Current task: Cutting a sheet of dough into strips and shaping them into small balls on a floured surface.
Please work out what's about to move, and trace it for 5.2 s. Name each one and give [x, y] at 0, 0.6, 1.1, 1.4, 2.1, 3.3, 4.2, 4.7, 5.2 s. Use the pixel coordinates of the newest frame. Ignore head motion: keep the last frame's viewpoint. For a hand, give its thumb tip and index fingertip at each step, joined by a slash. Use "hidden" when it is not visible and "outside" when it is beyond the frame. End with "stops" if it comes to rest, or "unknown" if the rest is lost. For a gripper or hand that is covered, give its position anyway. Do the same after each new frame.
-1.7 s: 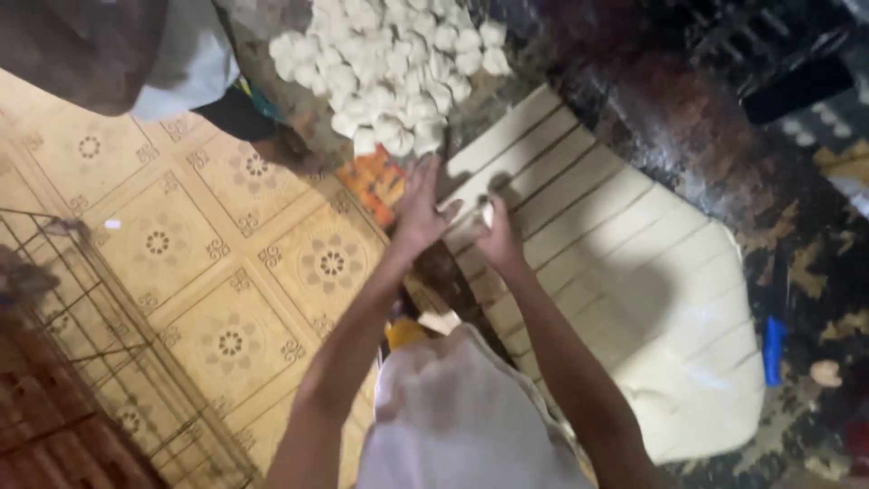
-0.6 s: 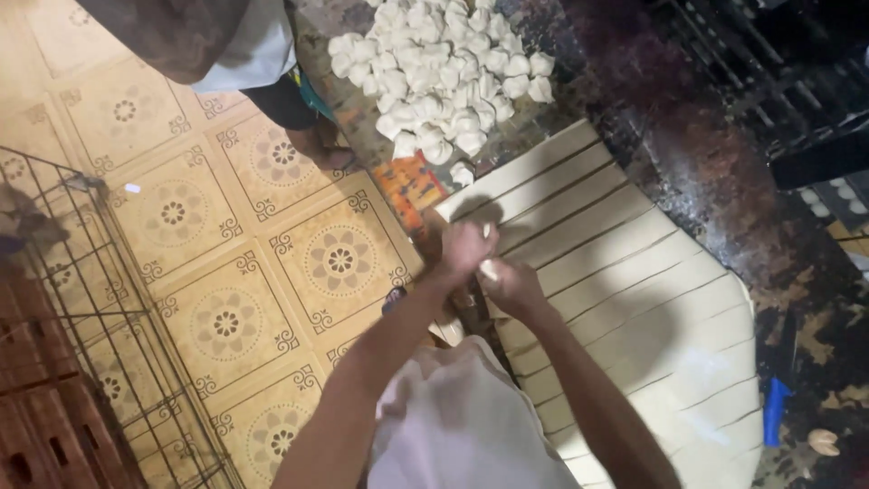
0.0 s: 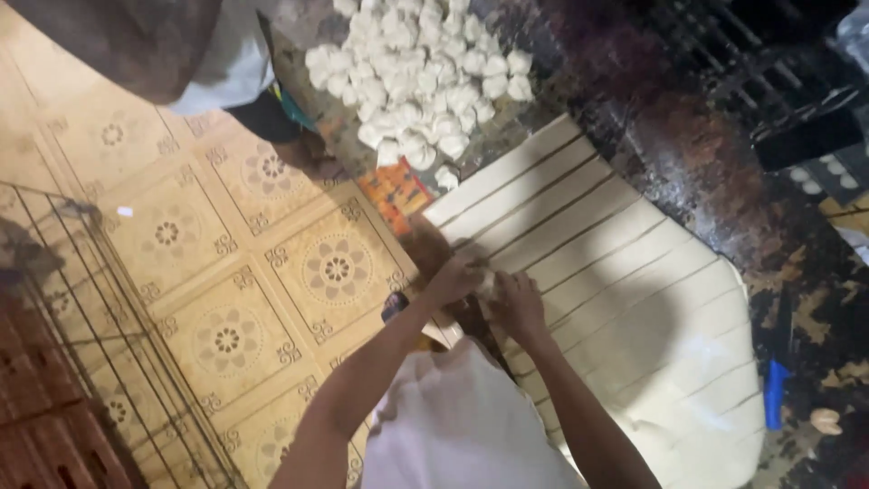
dough strip: [485, 283] [488, 267] [450, 302] [529, 270] hidden hidden hidden hidden hidden
dough strip: [500, 173] [500, 173] [500, 173] [500, 173] [540, 133] [574, 299] [563, 313] [567, 304] [565, 314]
left hand: [489, 280]/[491, 266] [495, 261]/[479, 283] [477, 207]/[454, 176] [478, 173]/[483, 177] [539, 104]/[542, 80] [495, 246]/[481, 257] [492, 208]/[478, 172] [502, 257]/[490, 270] [497, 186]/[476, 155]
right hand: [487, 306]/[492, 276] [484, 283]/[487, 276] [475, 306]/[478, 288] [527, 266]/[535, 258] [477, 152]/[490, 152] [515, 289]/[537, 259] [490, 256]/[503, 235] [486, 282]/[495, 266] [496, 254]/[507, 248]

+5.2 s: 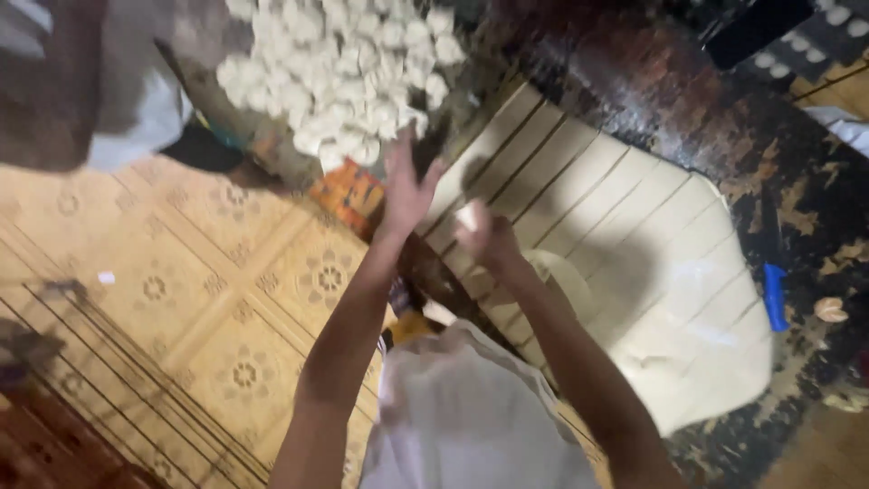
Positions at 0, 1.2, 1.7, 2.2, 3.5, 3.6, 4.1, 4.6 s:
dough strip: [546, 269] [538, 294] [546, 279] [491, 222] [492, 278] [487, 279] [493, 258] [501, 239]
small dough ball: hidden hidden [501, 249] [444, 156] [442, 134] stops
left hand: [443, 158]/[414, 130] [469, 230]/[472, 238] [506, 241]/[504, 239] [463, 180]/[444, 152] [493, 231]/[488, 231] [489, 228]/[485, 230] [485, 201]/[477, 218] [493, 220]/[487, 215]
right hand: [459, 231]/[469, 221] [479, 272]/[476, 241] [487, 270]/[506, 239] [489, 217]/[489, 224] [485, 262]/[488, 237] [486, 262]/[489, 246] [481, 268]/[493, 256] [496, 231]/[499, 230]

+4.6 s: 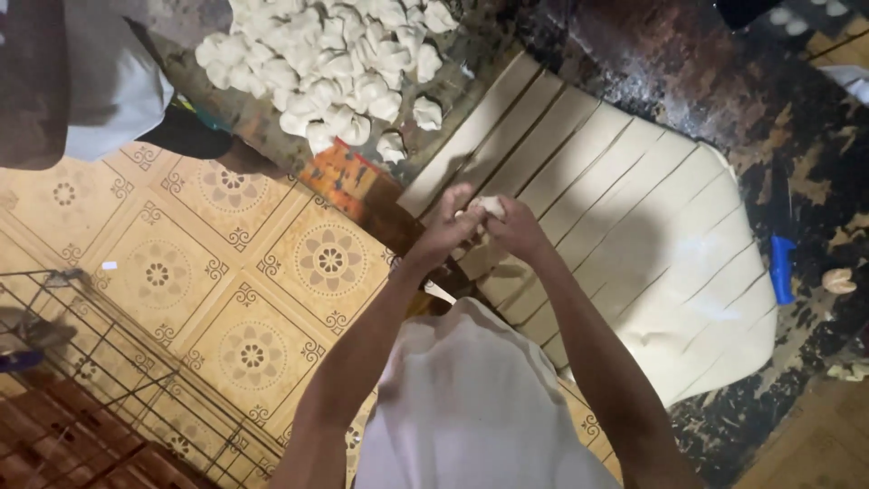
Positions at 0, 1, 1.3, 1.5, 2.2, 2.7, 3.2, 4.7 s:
dough strip: [489, 224] [457, 248] [472, 252] [472, 245] [467, 199] [471, 240] [458, 231] [467, 228]
left hand: [481, 204]/[476, 198] [462, 214]/[465, 166] [475, 221]/[473, 212] [478, 223]/[471, 213] [439, 191]/[407, 144] [482, 228]/[475, 213] [456, 211]/[448, 224] [470, 204]/[461, 228]
right hand: [486, 215]/[489, 213] [439, 214]/[445, 206] [469, 240]/[471, 225] [462, 253]/[472, 217] [450, 220]/[448, 199] [477, 246]/[478, 231] [460, 242]/[465, 239] [469, 246]/[477, 247]

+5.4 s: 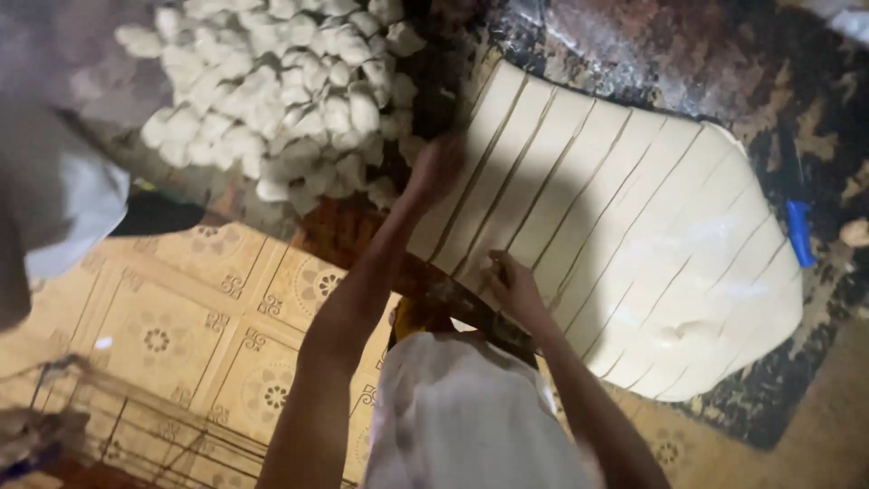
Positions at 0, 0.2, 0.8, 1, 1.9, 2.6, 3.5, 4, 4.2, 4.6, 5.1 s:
dough strip: [490, 266] [461, 242] hidden hidden hidden hidden hidden hidden hidden hidden hidden
dough strip: [471, 152] [475, 160] [370, 208] [390, 206] [554, 278] [568, 315] [553, 307] [558, 311] [553, 309] [464, 306] [489, 309]
left hand: [464, 157]/[461, 143] [510, 87]/[496, 46] [334, 228]/[314, 195] [380, 245]/[347, 211] [453, 297]/[450, 316] [433, 318]/[377, 287] [423, 278]/[427, 279] [486, 321]/[476, 307] [480, 302]/[474, 325] [427, 271]/[394, 247] [489, 310]/[489, 289]
right hand: [493, 276]/[490, 254] [455, 243]/[456, 241] [427, 198]/[459, 172] [432, 198]/[437, 195] [448, 332]/[453, 319] [448, 323]/[449, 291] [450, 360]/[449, 343] [475, 349]/[492, 333] [462, 332]/[467, 318] [459, 325]/[464, 306] [489, 314]/[488, 302]

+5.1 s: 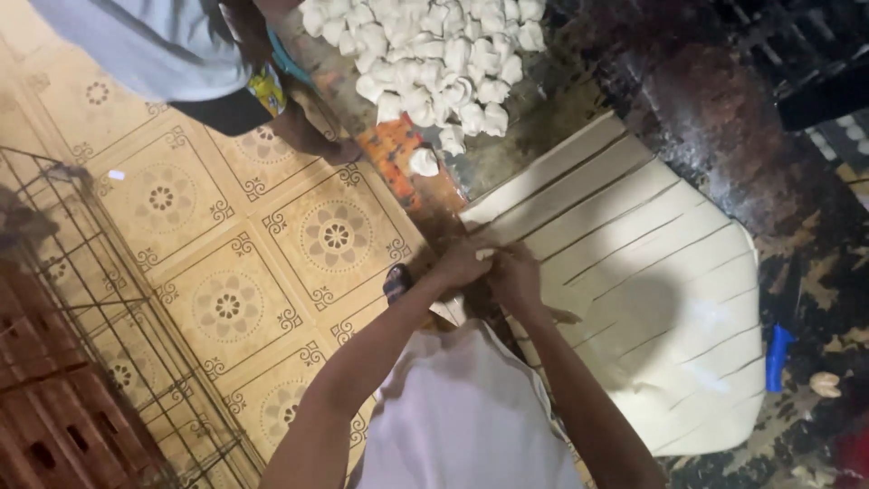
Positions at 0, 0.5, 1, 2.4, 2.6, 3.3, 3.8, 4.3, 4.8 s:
left hand: [492, 259]/[501, 244] [497, 223]/[484, 237] [481, 258]/[494, 246] [488, 259]/[494, 232] [497, 243]/[489, 223] [504, 234]/[487, 237] [496, 259]/[497, 230] [498, 243]/[495, 251] [487, 193]/[478, 201]
right hand: [491, 262]/[495, 254] [492, 258]/[494, 268] [487, 263]/[490, 244] [468, 257]/[478, 225] [487, 271]/[508, 248] [495, 255]/[496, 254] [477, 259]/[478, 234] [495, 265]/[513, 229] [474, 260]/[477, 254]

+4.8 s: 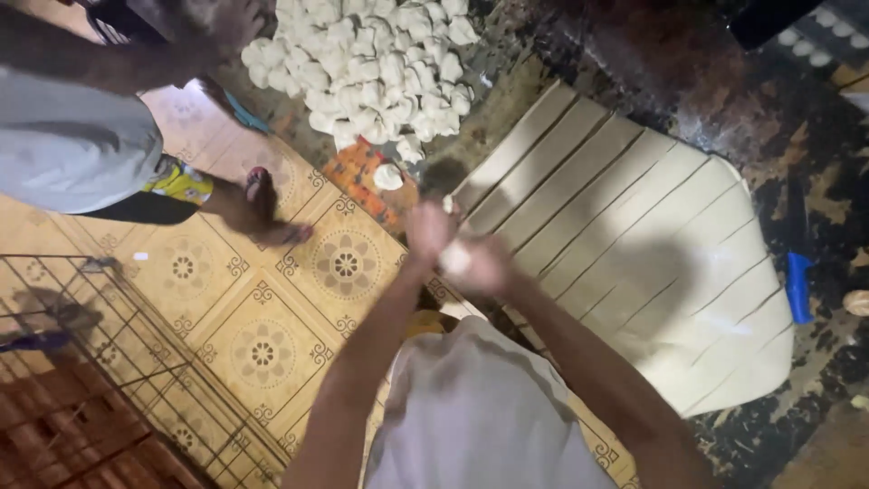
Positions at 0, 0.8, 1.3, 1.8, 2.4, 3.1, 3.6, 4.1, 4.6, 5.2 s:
dough strip: [455, 258] [488, 212] hidden hidden hidden hidden hidden hidden hidden hidden
dough strip: [511, 148] [501, 153] [442, 128] [427, 168] [561, 253] [552, 248] [569, 260] [564, 260] [572, 276] [562, 284]
small dough ball: hidden hidden hidden hidden hidden hidden [471, 241] [488, 40] stops
small dough ball: hidden hidden hidden hidden hidden hidden hidden [460, 195] [481, 72] [481, 72]
left hand: [449, 196]/[443, 206] [543, 92]/[547, 68] [422, 109]/[419, 86] [399, 173]/[382, 137] [473, 240]/[460, 258] [468, 212]/[460, 210] [488, 241]/[477, 254] [479, 207]/[464, 201] [489, 247]/[489, 242] [489, 188]/[460, 148]
right hand: [440, 265]/[443, 258] [479, 211]/[491, 217] [454, 144]/[480, 143] [454, 211]/[464, 188] [463, 268]/[482, 244] [454, 282]/[456, 268] [475, 269]/[493, 237] [465, 263]/[471, 250] [488, 269]/[502, 242] [495, 230]/[503, 220]

